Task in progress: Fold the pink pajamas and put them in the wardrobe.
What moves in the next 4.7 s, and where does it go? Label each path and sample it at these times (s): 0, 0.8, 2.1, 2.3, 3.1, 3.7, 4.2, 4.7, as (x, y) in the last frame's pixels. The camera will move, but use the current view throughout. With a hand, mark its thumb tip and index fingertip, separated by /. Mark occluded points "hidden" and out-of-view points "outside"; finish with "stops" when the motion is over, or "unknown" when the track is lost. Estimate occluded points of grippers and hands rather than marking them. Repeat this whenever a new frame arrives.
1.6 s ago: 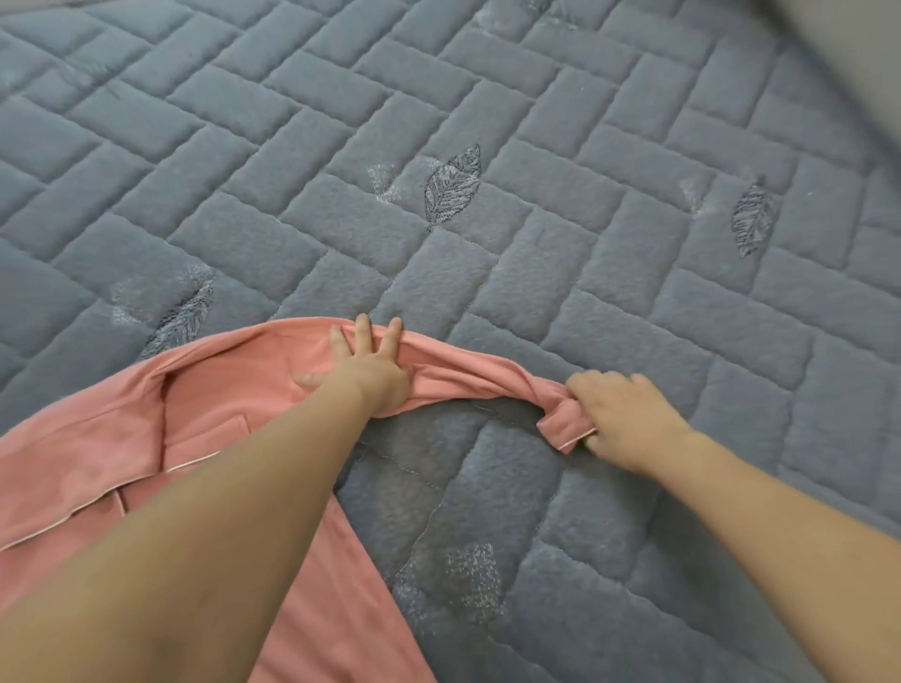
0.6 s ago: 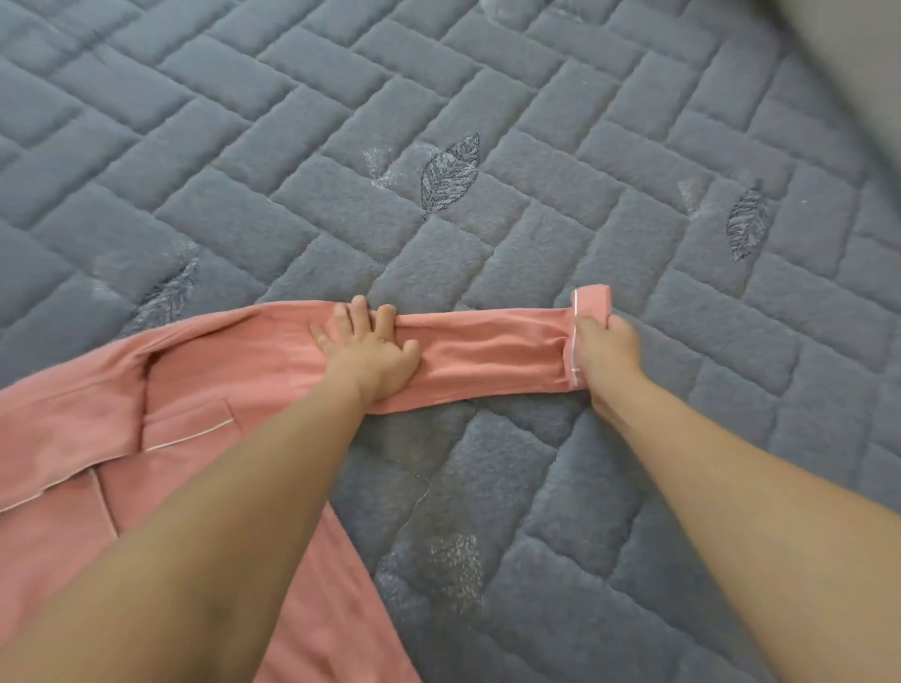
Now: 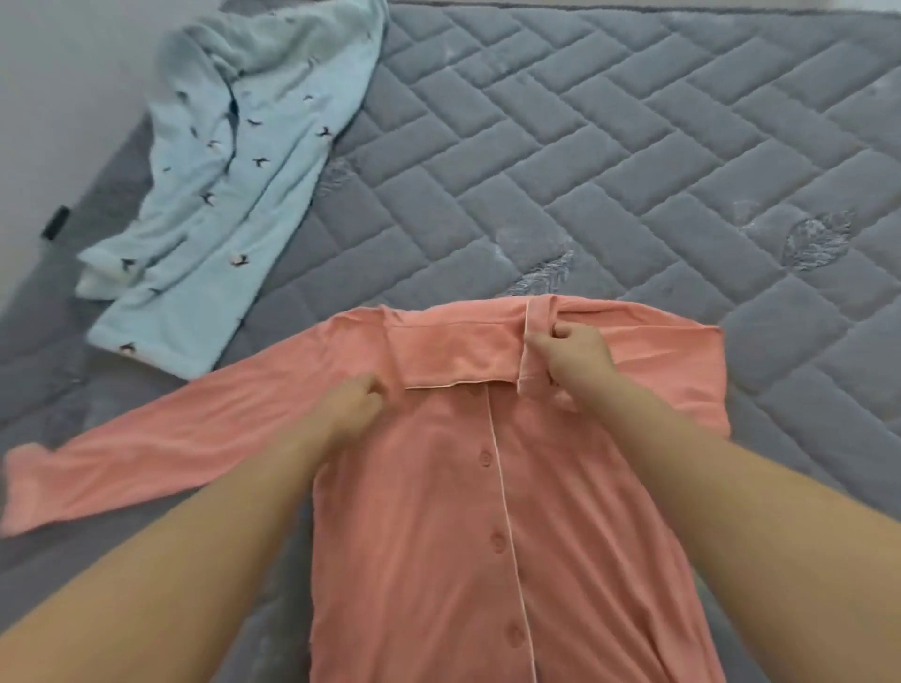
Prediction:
pink pajama shirt: (486, 486) (359, 422) (526, 501) (502, 488) (504, 529) (492, 569) (495, 551) (494, 454)
left hand: (372, 399)/(384, 393) (50, 526)/(11, 535) (625, 366)/(619, 372) (541, 388)/(546, 358) (554, 525)/(536, 454) outside/(529, 669) (344, 662)/(345, 644) (329, 423)/(342, 424)
right hand: (528, 332)/(538, 356) (174, 461)/(165, 415) (685, 345)/(644, 373) (620, 370)/(629, 376) (630, 512)/(649, 494) outside outside (724, 418)/(721, 420)

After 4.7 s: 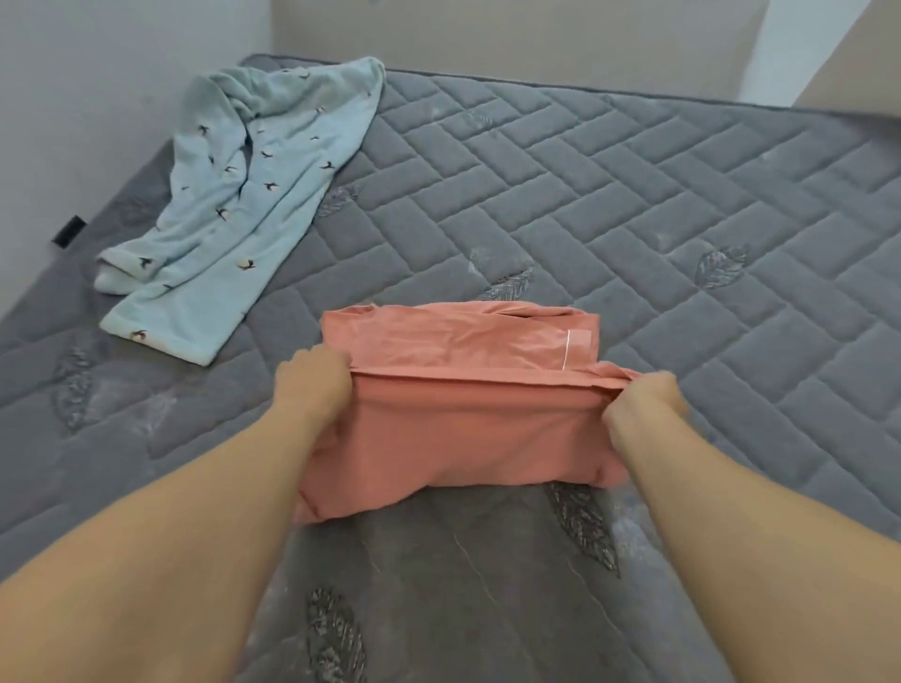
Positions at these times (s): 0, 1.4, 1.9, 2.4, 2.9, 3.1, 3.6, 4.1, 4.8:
pink pajama shirt: (465, 408) (450, 373) (454, 374) (461, 366) (358, 424) (380, 410) (429, 410) stops
left hand: (330, 382)/(340, 385) (335, 322)/(334, 315) (352, 330)/(345, 327) (319, 354)/(321, 354) (197, 424)/(190, 433) (291, 361)/(296, 370) (434, 330)/(420, 323) (435, 316)/(407, 326) (437, 315)/(409, 320)
right hand: (642, 382)/(636, 378) (446, 315)/(459, 312) (445, 309)/(460, 306) (348, 477)/(384, 428) (280, 518)/(279, 528) (389, 490)/(382, 464) (531, 406)/(530, 426) (522, 414)/(527, 425) (518, 409)/(525, 423)

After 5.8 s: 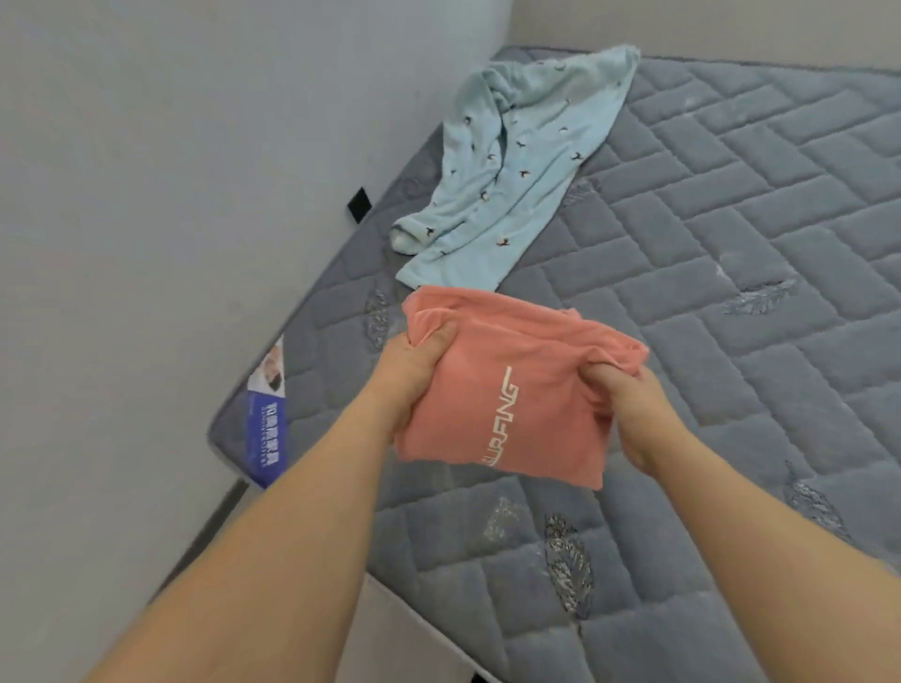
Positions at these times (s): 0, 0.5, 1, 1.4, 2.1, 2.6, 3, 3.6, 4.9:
pink pajama shirt: (514, 387) outside hidden hidden hidden hidden hidden hidden hidden
right hand: (579, 369)/(578, 354) outside unknown

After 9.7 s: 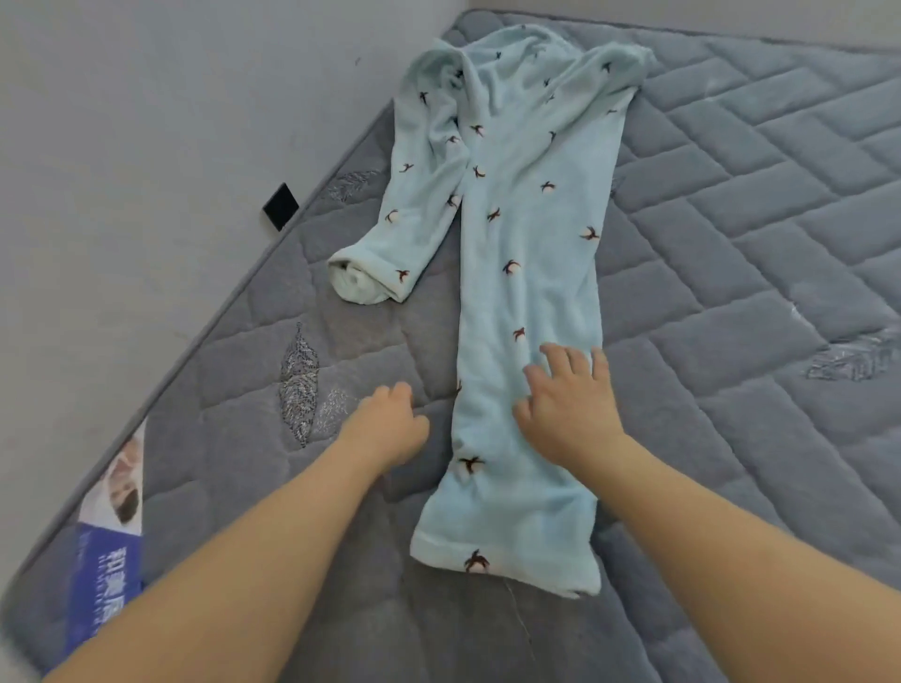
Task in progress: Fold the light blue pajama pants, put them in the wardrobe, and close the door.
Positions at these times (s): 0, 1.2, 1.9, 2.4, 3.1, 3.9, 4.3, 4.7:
light blue pajama pants: (514, 239) (491, 289) (662, 425) (644, 482) (608, 592) (539, 523) (555, 506) (752, 514)
left hand: (418, 415)/(406, 404) (413, 392)/(403, 375) outside (464, 580)/(435, 582) outside (388, 634)/(388, 633) (412, 527)/(419, 540) (769, 488)/(775, 499)
right hand: (528, 392)/(532, 374) (521, 394)/(562, 362) outside (530, 675)/(544, 654) outside outside outside outside

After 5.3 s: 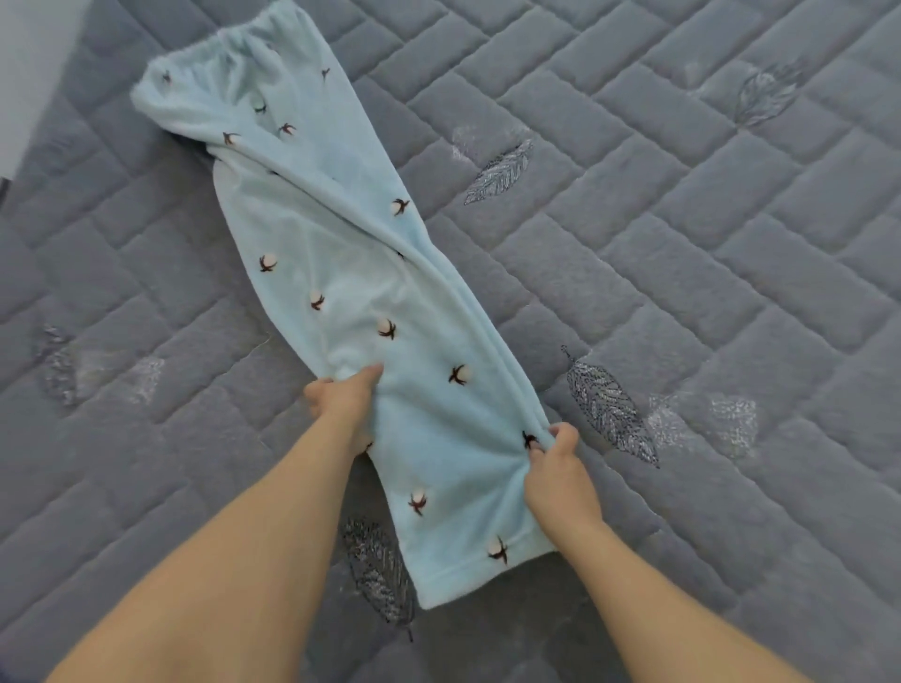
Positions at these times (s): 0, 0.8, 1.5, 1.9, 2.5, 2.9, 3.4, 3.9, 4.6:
light blue pajama pants: (380, 310) (436, 343) (391, 272) (390, 259) (416, 307) (488, 371) (501, 390) (438, 340) (390, 263)
left hand: (380, 361)/(331, 383) (328, 340)/(302, 352) (360, 125)/(351, 121) (371, 166)/(343, 137) (391, 211)/(367, 193) (556, 465)/(528, 411) (640, 595)/(630, 570) (457, 419)/(469, 413) (311, 181)/(290, 187)
right hand: (539, 447)/(547, 439) (450, 365)/(478, 299) (453, 229)/(475, 226) (450, 242)/(468, 226) (455, 241)/(478, 223) (652, 470)/(670, 455) (681, 513)/(695, 516) (613, 341)/(566, 373) (381, 220)/(399, 184)

